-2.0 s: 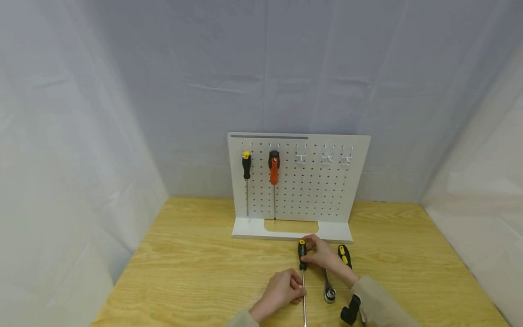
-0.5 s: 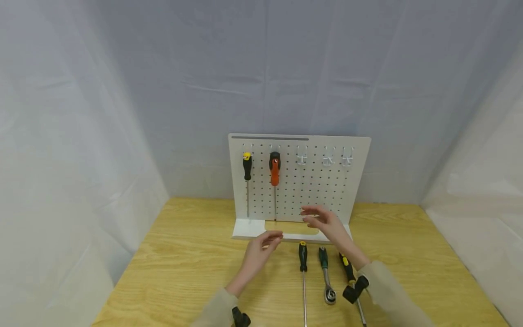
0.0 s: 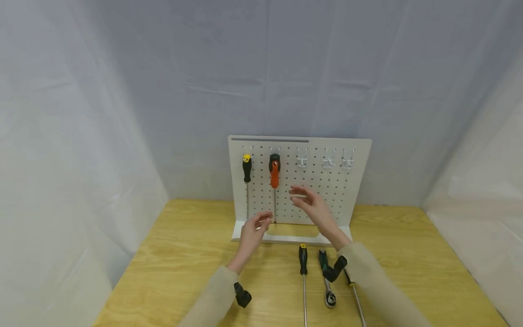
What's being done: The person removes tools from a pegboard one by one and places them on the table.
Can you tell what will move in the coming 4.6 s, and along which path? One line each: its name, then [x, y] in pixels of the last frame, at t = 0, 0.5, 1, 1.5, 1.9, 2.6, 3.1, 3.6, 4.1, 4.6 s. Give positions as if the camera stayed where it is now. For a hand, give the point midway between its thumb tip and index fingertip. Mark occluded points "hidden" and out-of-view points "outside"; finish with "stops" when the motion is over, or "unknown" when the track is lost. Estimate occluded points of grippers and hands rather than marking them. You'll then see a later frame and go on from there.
orange and black screwdriver: [275, 182] [275, 182] [274, 183] [275, 185] [276, 189] [278, 193] [278, 199] [278, 211] [278, 230] [279, 243]
left hand: [265, 214] [265, 205] [267, 207] [270, 213] [270, 218] [273, 223] [276, 232] [274, 248] [273, 264] [273, 271]
right hand: [284, 192] [276, 180] [272, 176] [270, 177] [271, 180] [272, 182] [273, 187] [274, 198] [274, 214] [274, 227]

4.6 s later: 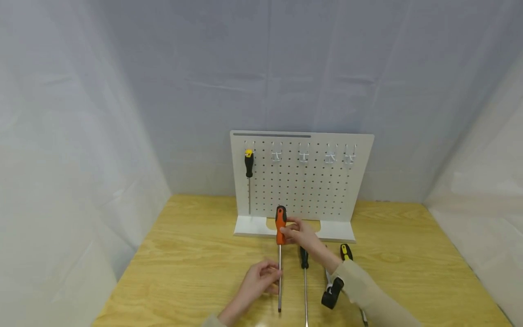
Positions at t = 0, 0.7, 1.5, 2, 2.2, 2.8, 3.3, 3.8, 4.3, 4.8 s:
orange and black screwdriver: [280, 238] [277, 250] [277, 261] [277, 265] [276, 265] [275, 268] [276, 269] [276, 268] [272, 267] [271, 267]
left hand: [275, 266] [272, 280] [269, 289] [270, 292] [269, 292] stops
right hand: [276, 222] [273, 230] [273, 238] [271, 243] [271, 243] [270, 247] [271, 246] [271, 244] stops

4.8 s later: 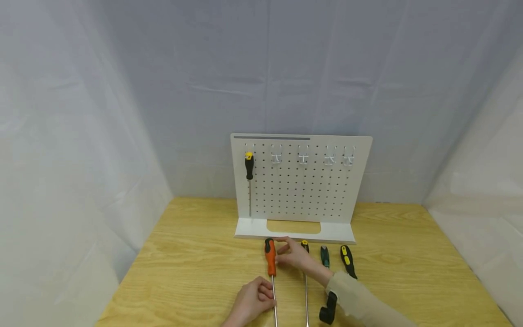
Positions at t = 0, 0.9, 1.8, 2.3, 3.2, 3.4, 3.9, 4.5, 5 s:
left hand: [267, 291] [262, 270] [267, 264] [262, 259] [238, 223] [235, 215] [237, 202] [242, 200] [244, 203]
right hand: [268, 246] [267, 253] [273, 251] [276, 247] [271, 213] [268, 202] [259, 186] [249, 178] [247, 176]

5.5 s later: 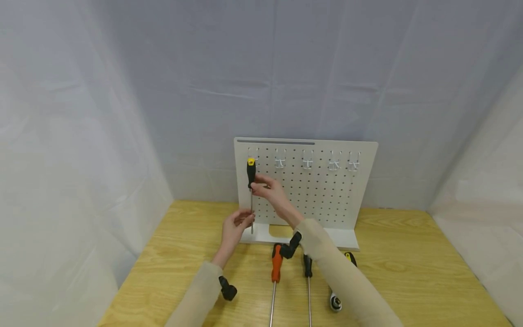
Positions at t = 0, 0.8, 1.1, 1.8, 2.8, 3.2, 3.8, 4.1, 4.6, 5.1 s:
black screwdriver with yellow cap: [251, 184] [249, 187] [246, 189] [248, 201] [248, 243] [246, 256] [243, 266] stops
left hand: [247, 212] [247, 217] [245, 220] [242, 235] [238, 275] [236, 288] [233, 298] stops
right hand: [245, 180] [243, 180] [240, 182] [242, 190] [244, 224] [242, 237] [239, 247] stops

